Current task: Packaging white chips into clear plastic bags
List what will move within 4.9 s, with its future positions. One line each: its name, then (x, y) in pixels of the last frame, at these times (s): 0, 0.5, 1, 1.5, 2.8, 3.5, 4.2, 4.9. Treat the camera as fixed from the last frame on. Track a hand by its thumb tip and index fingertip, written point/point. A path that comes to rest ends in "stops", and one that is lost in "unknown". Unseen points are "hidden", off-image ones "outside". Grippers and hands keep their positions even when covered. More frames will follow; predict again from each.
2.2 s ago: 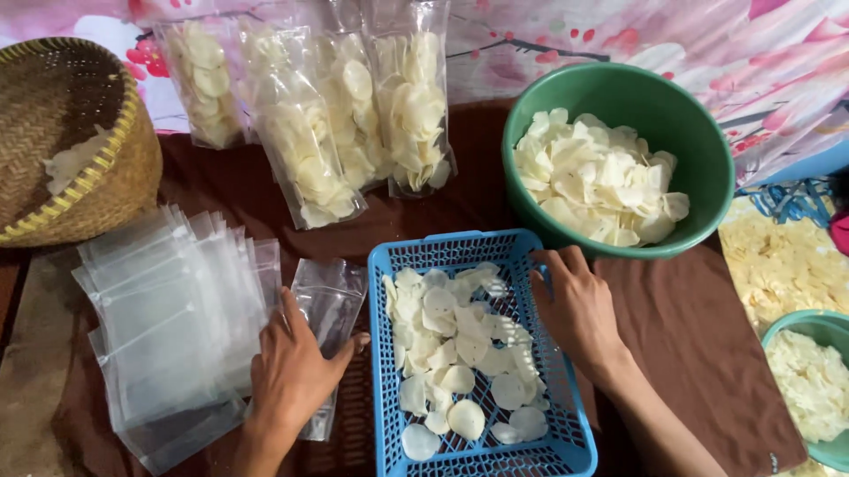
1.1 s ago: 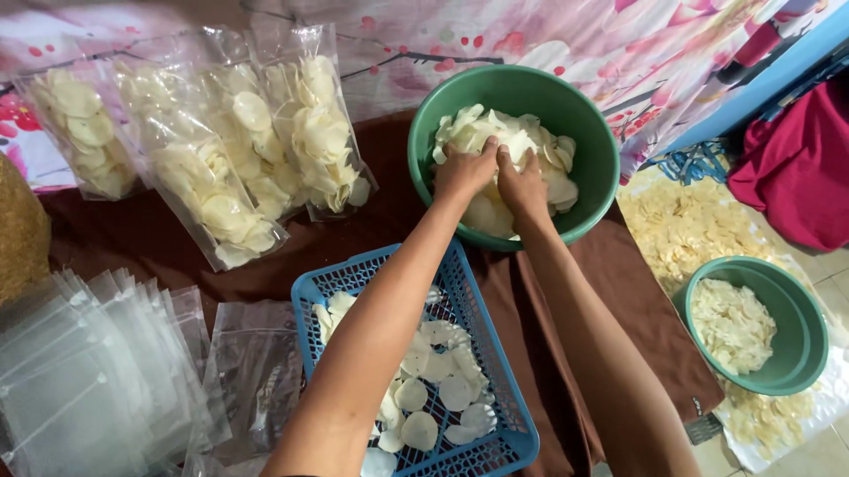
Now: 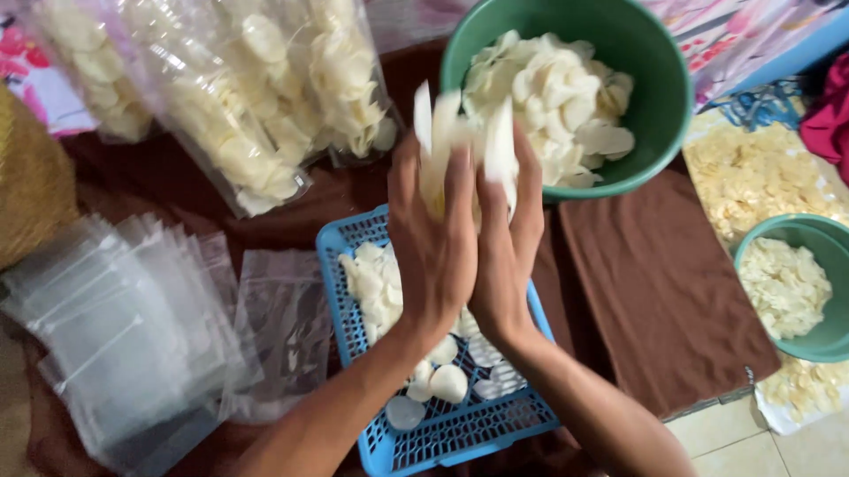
handful of white chips: hidden hidden hidden (538, 94) (438, 282) hidden hidden hidden
handful of white chips: hidden hidden hidden hidden hidden hidden (525, 109) (567, 59)
left hand: (473, 163)/(442, 122) (406, 303)/(402, 273) (561, 62)/(501, 66) (544, 62)/(492, 91) (403, 270)/(429, 258) (435, 318)/(422, 286) (541, 102)/(501, 120) (581, 51)/(548, 67)
right hand: (497, 178)/(511, 125) (477, 314)/(458, 279) (577, 110)/(589, 112) (561, 73)/(569, 108) (462, 264)/(457, 234) (459, 299)/(461, 273) (542, 119)/(536, 137) (576, 59)/(557, 76)

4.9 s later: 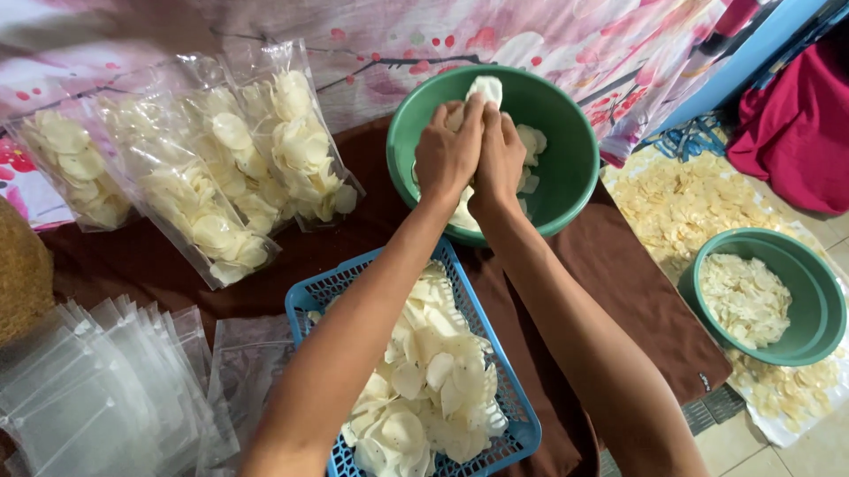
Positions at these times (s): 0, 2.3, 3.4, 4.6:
handful of white chips: hidden (482, 142) (385, 299) hidden
left hand: (482, 98)/(466, 110) (487, 119)/(471, 136) (386, 327)/(377, 283) (445, 185)/(434, 160)
right hand: (484, 103)/(476, 116) (490, 132)/(488, 147) (405, 320)/(401, 264) (459, 149)/(469, 112)

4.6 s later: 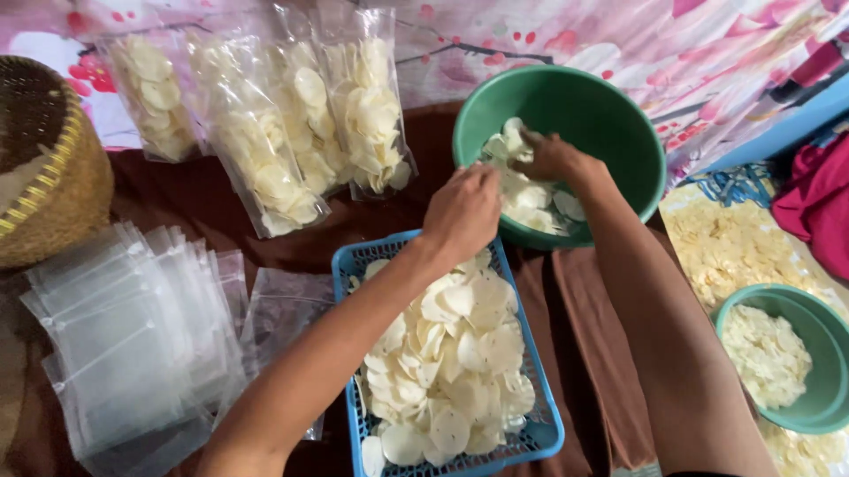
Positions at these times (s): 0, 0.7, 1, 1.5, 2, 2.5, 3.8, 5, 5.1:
clear plastic zip bag: (281, 325) (281, 325) (281, 325) (281, 325) (281, 325) (281, 325) (283, 332) (258, 326) (255, 331)
handful of white chips: hidden (523, 186) (527, 167) (470, 169) (428, 291) hidden hidden hidden hidden
left hand: (503, 192)/(496, 169) (520, 180)/(511, 185) (526, 133)/(521, 151) (491, 151)/(468, 155) (397, 309)/(418, 277) (329, 313)/(343, 296) (293, 336)/(228, 296) (207, 286)/(197, 272) (230, 291)/(199, 267)
right hand: (510, 167)/(524, 136) (521, 198)/(520, 209) (525, 151)/(521, 171) (477, 162)/(480, 154) (466, 302)/(437, 265) (468, 322)/(443, 285) (504, 285)/(503, 267) (325, 268)/(305, 243) (291, 310)/(264, 248)

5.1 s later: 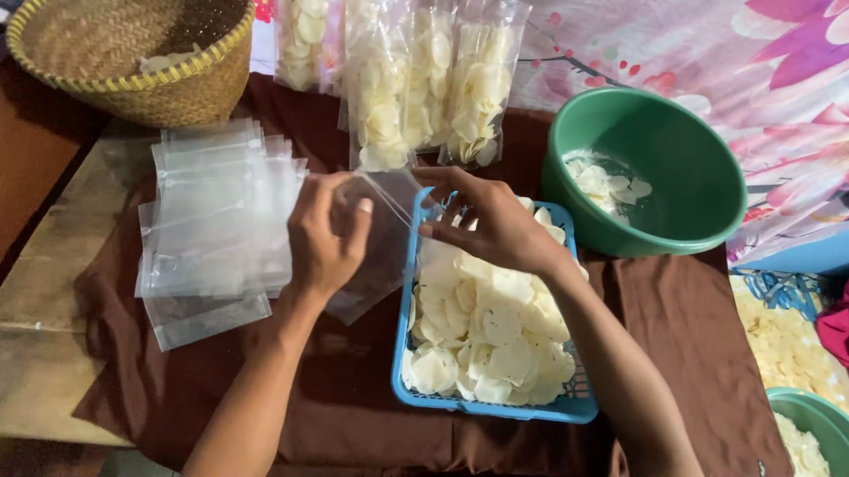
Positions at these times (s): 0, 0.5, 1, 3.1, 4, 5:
clear plastic zip bag: (378, 241) (384, 210) (401, 212) (381, 200) (391, 214) (425, 240)
left hand: (374, 202)/(358, 177) (401, 248)/(366, 162) (437, 265)/(392, 171) (435, 286)/(416, 301) (403, 241)/(382, 180) (422, 275)/(400, 208)
right hand: (429, 220)/(422, 170) (427, 209)/(416, 173) (442, 230)/(425, 162) (339, 140)/(318, 132) (439, 328)/(450, 131) (482, 255)/(473, 222)

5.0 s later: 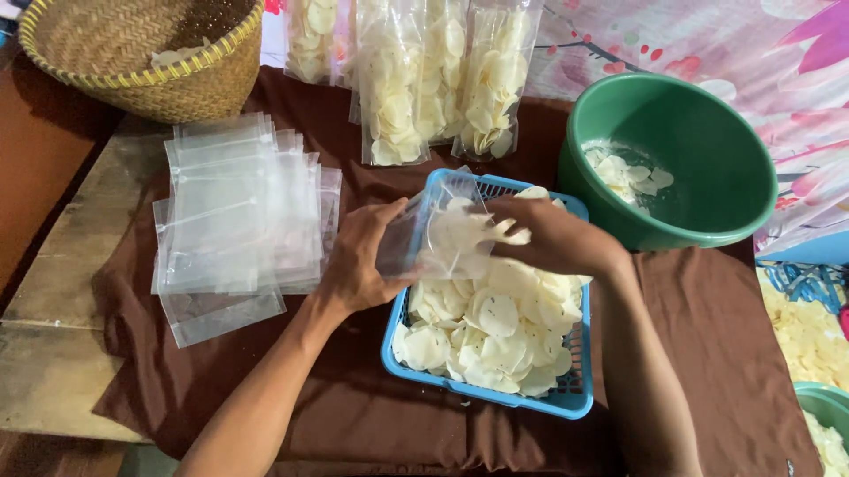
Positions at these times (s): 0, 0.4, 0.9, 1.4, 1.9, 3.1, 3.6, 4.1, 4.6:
clear plastic zip bag: (431, 232) (409, 212) (403, 209) (395, 211) (403, 209) (410, 219) stops
round white chip: hidden hidden hidden hidden hidden hidden hidden (501, 200) (472, 215)
left hand: (427, 267)/(405, 199) (425, 237)/(377, 187) (423, 265)/(372, 178) (423, 265)/(368, 173) (430, 260)/(375, 174) (427, 267)/(389, 183) (427, 265)/(389, 182) (422, 267)/(389, 183) (430, 269)/(394, 185)
right hand: (489, 247)/(480, 213) (547, 216)/(531, 208) (470, 245)/(452, 225) (492, 205)/(489, 185) (467, 223)/(464, 194) (500, 241)/(490, 222) (503, 233)/(483, 220) (508, 193)/(505, 182) (484, 203)/(478, 197)

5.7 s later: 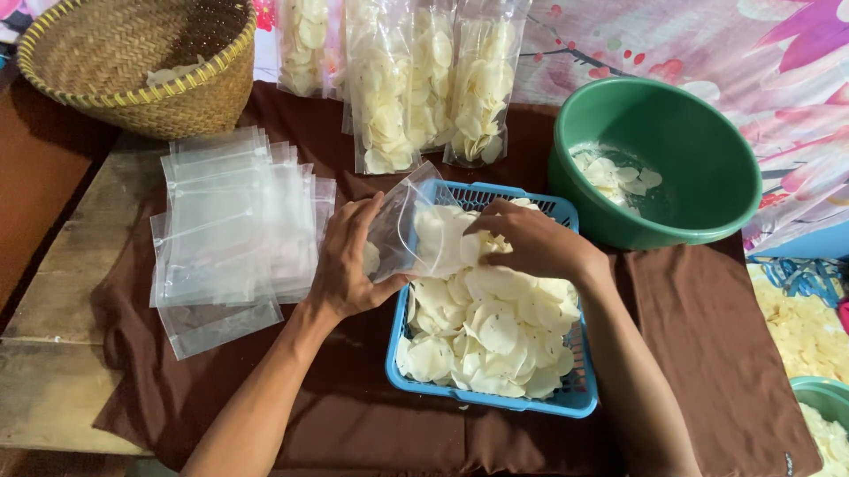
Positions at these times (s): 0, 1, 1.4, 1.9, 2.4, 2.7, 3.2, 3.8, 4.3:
round white chip: hidden hidden hidden hidden hidden hidden hidden (466, 206) (481, 177)
right hand: (483, 260)/(470, 234) (463, 244)/(467, 238) (469, 252)/(467, 235) (474, 245)/(472, 235) (486, 205)/(492, 183) (491, 201)/(487, 182) (507, 223)/(508, 212) (496, 212)/(490, 204) (505, 186)/(502, 174)

